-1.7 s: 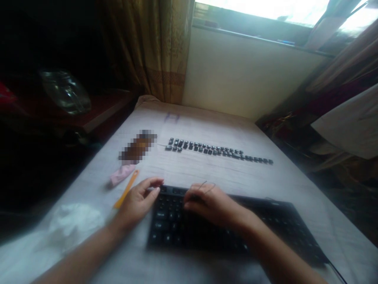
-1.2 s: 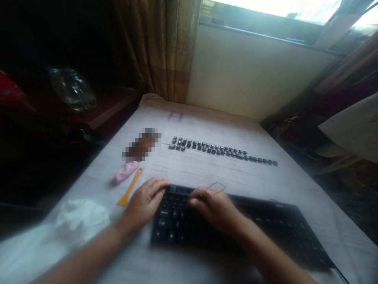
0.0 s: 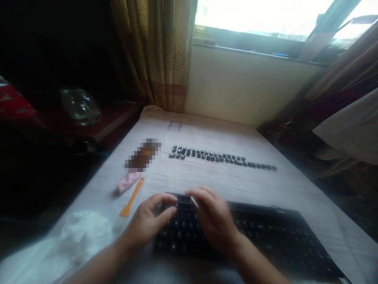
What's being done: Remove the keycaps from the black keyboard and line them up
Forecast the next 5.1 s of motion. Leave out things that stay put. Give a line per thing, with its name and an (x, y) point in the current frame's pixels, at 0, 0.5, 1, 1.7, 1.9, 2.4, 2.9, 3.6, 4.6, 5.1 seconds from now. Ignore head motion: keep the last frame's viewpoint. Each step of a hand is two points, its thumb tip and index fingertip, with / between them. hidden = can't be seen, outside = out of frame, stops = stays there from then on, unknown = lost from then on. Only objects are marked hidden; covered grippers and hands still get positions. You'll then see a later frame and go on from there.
wire keycap puller: (198, 205) (189, 189) (198, 157) (198, 156) (204, 154) (222, 184) (213, 201) (212, 208) (232, 202) (226, 208)
black keycap: (175, 205) (177, 191) (188, 158) stops
black keycap: hidden hidden hidden hidden hidden hidden hidden hidden (209, 214) (191, 220)
left hand: (173, 209)/(175, 203) (170, 204)/(169, 194) (164, 197)/(165, 189) (163, 196)/(165, 189) (163, 195)/(166, 189) (165, 196)/(167, 189) (165, 197)/(168, 189) (166, 200)/(172, 194) (191, 280)/(196, 279) (191, 218)/(190, 218)
right hand: (193, 202)/(184, 198) (184, 191)/(180, 190) (191, 160)/(189, 158) (190, 160)/(188, 157) (196, 150)/(194, 157) (213, 178)/(211, 192) (199, 209)/(199, 210) (198, 210)/(198, 213) (216, 201)/(214, 207) (222, 209)/(212, 208)

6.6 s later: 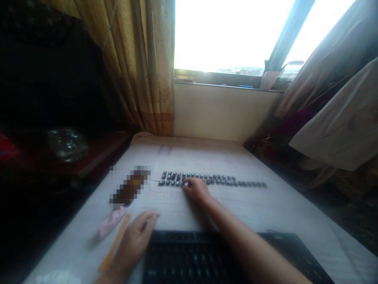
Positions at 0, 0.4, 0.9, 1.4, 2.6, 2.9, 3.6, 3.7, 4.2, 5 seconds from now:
wire keycap puller: (193, 184) (197, 184) (226, 214) (212, 224) (212, 250) (213, 239) (222, 245) (220, 244) (202, 244) (187, 228)
black keycap: hidden hidden hidden hidden hidden hidden (194, 254) (192, 251) (185, 247) (179, 236)
left hand: (154, 217)/(159, 216) (155, 217)/(160, 216) (162, 217)/(161, 211) (161, 218)/(162, 219) (161, 220)/(164, 218) (162, 220)/(165, 220) (189, 259)/(191, 249) (187, 257)/(190, 249) (184, 253)/(185, 243) (175, 241)/(180, 229)
right hand: (185, 187)/(183, 183) (188, 186)/(186, 183) (224, 204)/(210, 222) (198, 241)/(200, 240) (199, 255)/(196, 260) (202, 242)/(202, 246) (203, 248)/(198, 253) (205, 247)/(199, 250) (192, 248)/(188, 245) (185, 245)/(181, 242)

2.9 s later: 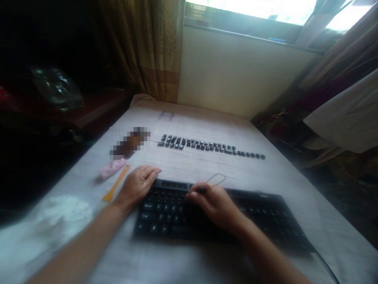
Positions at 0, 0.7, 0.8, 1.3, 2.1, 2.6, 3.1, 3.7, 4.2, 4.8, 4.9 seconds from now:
wire keycap puller: (204, 187) (212, 189) (211, 189) (193, 189) (180, 177) (198, 147) (196, 147) (198, 145) (238, 156) (209, 180) (209, 181)
black keycap: hidden (184, 195) (183, 193) (177, 190) (173, 182) (189, 149) (187, 148) stops
left hand: (158, 171)/(161, 173) (179, 199)/(183, 193) (178, 198)/(181, 193) (176, 194)/(177, 189) (169, 186)/(174, 178) (149, 168)/(153, 163) (147, 167)/(151, 163) (148, 167)/(151, 163) (151, 169)/(154, 165) stops
right hand: (193, 188)/(192, 192) (194, 191)/(188, 193) (195, 190)/(190, 191) (183, 191)/(180, 188) (178, 189)/(174, 186) (192, 151)/(190, 148) (188, 150)/(186, 147) (192, 147)/(190, 148) (235, 149)/(220, 171) (201, 193)/(197, 192) (200, 194)/(195, 193)

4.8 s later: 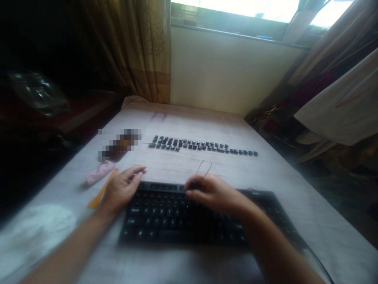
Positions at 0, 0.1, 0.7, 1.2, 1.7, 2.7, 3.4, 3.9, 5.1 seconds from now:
wire keycap puller: (198, 181) (198, 181) (190, 188) (194, 181) (198, 172) (190, 183) (180, 193) (176, 190) (193, 148)
black keycap: hidden hidden hidden hidden (181, 191) (170, 196) (166, 192) (165, 189) (183, 149)
left hand: (142, 174)/(144, 169) (142, 174)/(145, 169) (142, 174)/(146, 169) (143, 176)/(148, 171) (149, 182)/(152, 175) (165, 201)/(166, 195) (162, 197)/(163, 193) (159, 191)/(161, 189) (139, 173)/(143, 172)
right hand: (189, 194)/(185, 193) (188, 195)/(184, 195) (184, 199)/(179, 201) (183, 190)/(184, 194) (182, 180)/(184, 182) (175, 191)/(169, 191) (171, 198)/(168, 194) (173, 190)/(168, 187) (185, 151)/(184, 147)

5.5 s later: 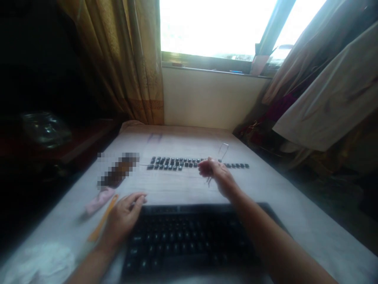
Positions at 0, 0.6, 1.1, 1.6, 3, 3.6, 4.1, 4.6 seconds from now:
wire keycap puller: (217, 164) (209, 195) (202, 205) (198, 209) (197, 207) (183, 218) (181, 216) (198, 167)
black keycap: hidden hidden hidden hidden (177, 225) (172, 219) (172, 217) (190, 170)
left hand: (143, 198)/(145, 197) (145, 199)/(145, 198) (145, 199)/(146, 199) (145, 200)/(147, 200) (173, 229)/(174, 223) (171, 223)/(171, 218) (170, 220)/(171, 217) (135, 196)/(137, 191)
right hand: (209, 156)/(196, 169) (198, 209)/(197, 210) (194, 219)/(191, 219) (191, 220)/(189, 223) (181, 217)/(177, 221) (174, 224)/(171, 218) (175, 221)/(172, 219) (191, 172)/(189, 169)

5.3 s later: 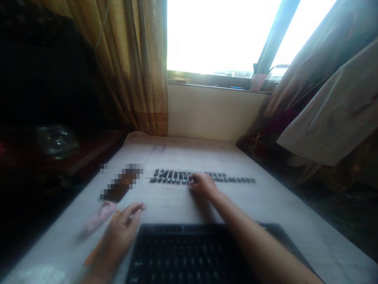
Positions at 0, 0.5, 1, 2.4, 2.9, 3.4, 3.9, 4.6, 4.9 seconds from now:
wire keycap puller: (198, 180) (233, 193) (225, 218) (217, 243) (230, 223) (225, 250) (211, 257) (197, 251) (208, 184)
black keycap: hidden hidden hidden hidden (208, 241) (194, 258) (186, 249) (184, 247) (198, 186)
left hand: (139, 211)/(142, 207) (144, 215)/(146, 209) (146, 216)/(146, 210) (149, 221)/(150, 214) (150, 220)/(151, 215) (190, 271)/(189, 249) (189, 259)/(185, 248) (184, 254)/(181, 245) (149, 221)/(148, 211)
right hand: (191, 184)/(189, 180) (225, 187)/(217, 205) (212, 225)/(213, 233) (202, 246)/(205, 249) (215, 224)/(213, 234) (207, 251)/(201, 257) (206, 246)/(195, 245) (192, 253)/(184, 248) (201, 190)/(198, 186)

